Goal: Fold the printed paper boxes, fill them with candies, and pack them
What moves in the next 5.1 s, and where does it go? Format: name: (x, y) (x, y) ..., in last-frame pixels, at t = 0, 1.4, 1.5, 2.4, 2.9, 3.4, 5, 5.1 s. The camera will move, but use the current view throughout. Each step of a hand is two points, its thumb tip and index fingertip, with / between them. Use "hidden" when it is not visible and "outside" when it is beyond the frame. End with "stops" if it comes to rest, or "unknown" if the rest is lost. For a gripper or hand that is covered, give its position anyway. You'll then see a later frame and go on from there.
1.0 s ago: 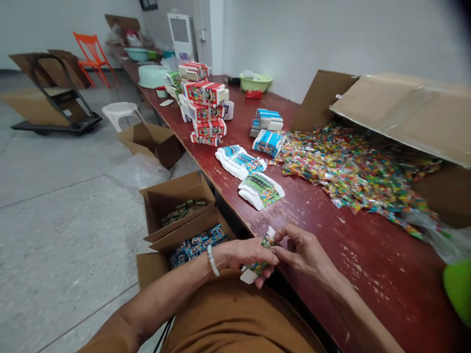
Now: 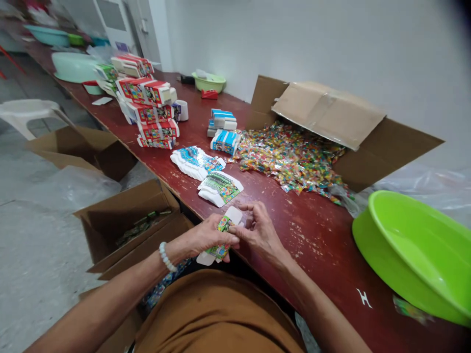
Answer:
green printed paper box: (220, 238) (233, 236) (232, 229) (237, 219) (237, 221) (236, 223) (209, 217) (209, 214)
handful of wrapped candies: hidden hidden hidden hidden (308, 178) (290, 186) hidden hidden
left hand: (244, 243)/(239, 239) (239, 211)/(230, 197) (237, 203)/(240, 209) (246, 194)/(249, 202) unknown
right hand: (231, 228)/(237, 220) (243, 214)/(245, 213) (243, 210)/(244, 212) (246, 210)/(244, 211) (300, 176)/(310, 173) (289, 187)/(286, 189) unknown

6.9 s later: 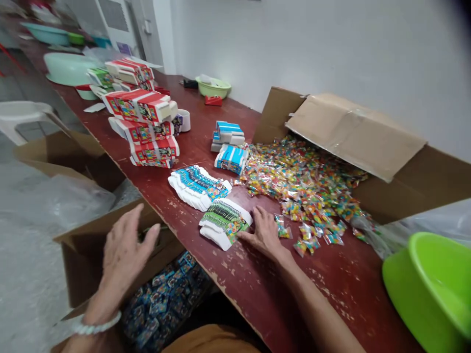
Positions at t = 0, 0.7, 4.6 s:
green printed paper box: (233, 225) (239, 259) (231, 286)
left hand: (161, 223)/(146, 205) (253, 255)/(261, 261) (225, 269)/(235, 268)
right hand: (239, 232)/(252, 209) (260, 232)/(259, 231) unknown

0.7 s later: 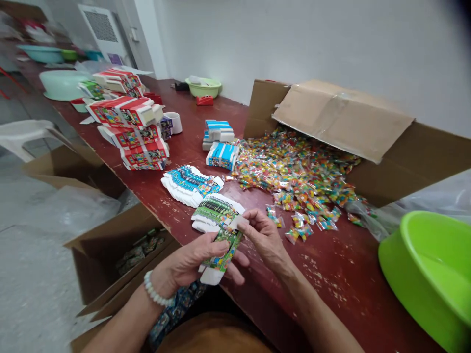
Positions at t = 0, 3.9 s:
green printed paper box: (223, 250) (215, 275)
left hand: (230, 244)/(244, 250) (201, 258)/(217, 258)

